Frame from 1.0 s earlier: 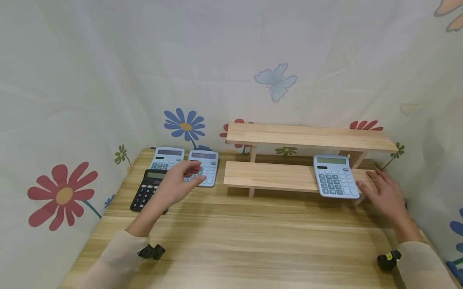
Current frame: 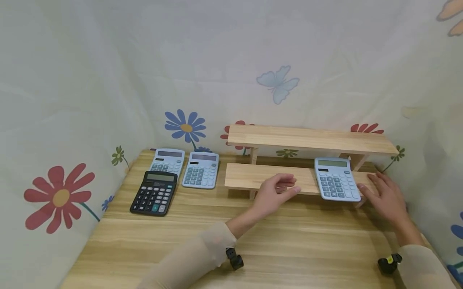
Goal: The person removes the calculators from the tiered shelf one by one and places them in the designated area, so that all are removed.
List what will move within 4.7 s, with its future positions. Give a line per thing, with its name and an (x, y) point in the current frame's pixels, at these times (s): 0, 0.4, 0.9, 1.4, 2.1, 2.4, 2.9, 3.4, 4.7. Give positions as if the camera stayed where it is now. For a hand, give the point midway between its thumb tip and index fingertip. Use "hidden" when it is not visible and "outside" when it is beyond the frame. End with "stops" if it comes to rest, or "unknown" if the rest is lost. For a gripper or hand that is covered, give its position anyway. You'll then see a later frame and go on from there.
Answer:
light blue calculator: (336, 179) (336, 179) (336, 179) (337, 179) (334, 182) (332, 186) (332, 188) (333, 186) (330, 192)
left hand: (290, 181) (303, 185) (316, 197) (321, 197) (318, 201) (317, 205) (319, 204) (323, 196) (316, 196)

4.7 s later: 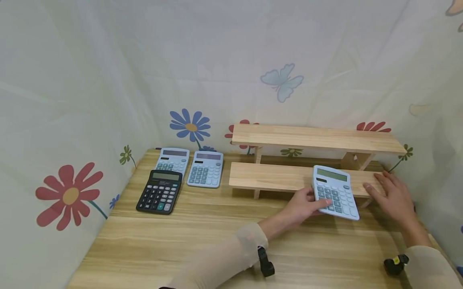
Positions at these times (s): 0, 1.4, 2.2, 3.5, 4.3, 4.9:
light blue calculator: (335, 192) (280, 168) (235, 165) (197, 185) (200, 194) (200, 196)
left hand: (321, 196) (265, 173) (220, 168) (186, 188) (186, 198) (181, 200)

